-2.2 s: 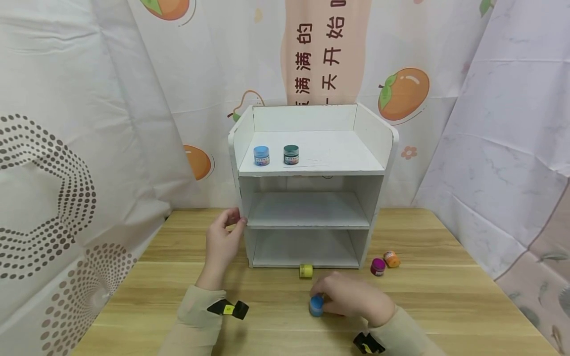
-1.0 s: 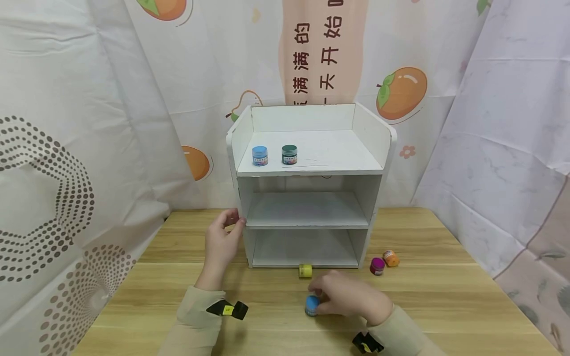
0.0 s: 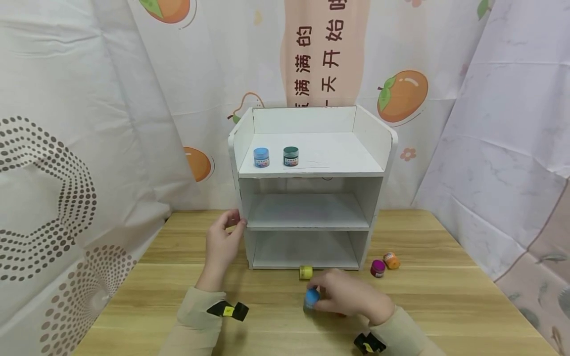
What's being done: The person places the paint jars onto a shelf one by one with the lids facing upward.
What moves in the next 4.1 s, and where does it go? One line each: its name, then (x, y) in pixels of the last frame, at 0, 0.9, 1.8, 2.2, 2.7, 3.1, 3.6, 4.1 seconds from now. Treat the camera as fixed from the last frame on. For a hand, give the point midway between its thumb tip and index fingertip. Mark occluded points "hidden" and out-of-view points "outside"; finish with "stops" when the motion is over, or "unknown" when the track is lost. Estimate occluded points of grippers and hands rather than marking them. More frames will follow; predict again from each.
blue paint jar: (312, 299) (318, 269) (325, 251) (328, 233) (332, 204) (335, 182) (334, 163) (332, 158)
right hand: (315, 304) (324, 272) (331, 253) (336, 234) (340, 206) (342, 182) (341, 162) (338, 155)

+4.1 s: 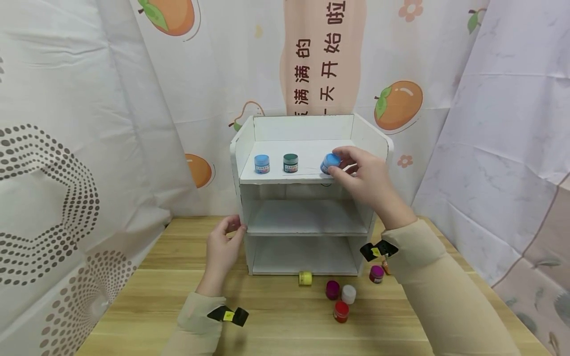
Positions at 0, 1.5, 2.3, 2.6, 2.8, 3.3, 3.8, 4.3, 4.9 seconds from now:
right hand: (336, 161) (328, 160) (335, 165) (343, 172) (346, 182) (345, 217) (341, 248) (339, 275) (344, 299)

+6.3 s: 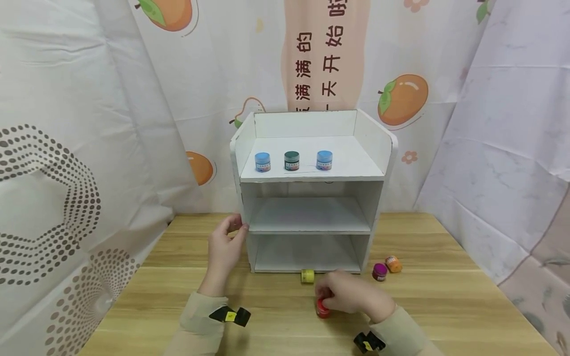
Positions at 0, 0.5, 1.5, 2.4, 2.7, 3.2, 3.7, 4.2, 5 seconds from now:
red paint jar: (322, 308) (322, 306) (321, 306) (322, 304) (322, 303) (322, 303) (322, 298) (320, 283) (333, 252)
right hand: (330, 305) (332, 309) (330, 312) (331, 309) (328, 308) (329, 310) (327, 305) (325, 287) (340, 255)

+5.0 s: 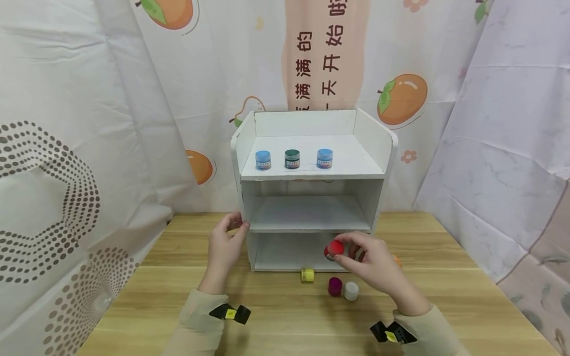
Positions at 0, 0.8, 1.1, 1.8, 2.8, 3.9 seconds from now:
red paint jar: (334, 250) (359, 195) (365, 172) (358, 160) stops
right hand: (341, 253) (368, 196) (374, 170) (364, 154) (362, 156) (364, 150)

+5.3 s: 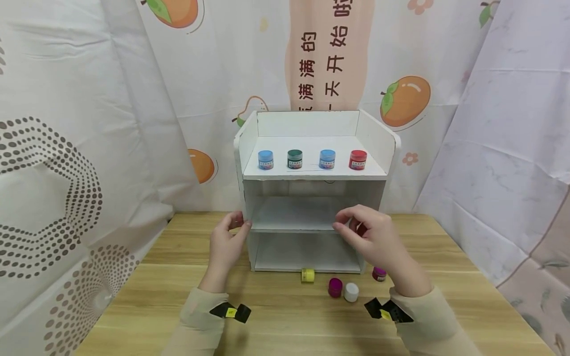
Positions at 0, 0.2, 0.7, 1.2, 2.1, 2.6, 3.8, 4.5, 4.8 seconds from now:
right hand: (343, 226) (340, 232) (334, 240) (323, 252) (308, 273) (309, 279) stops

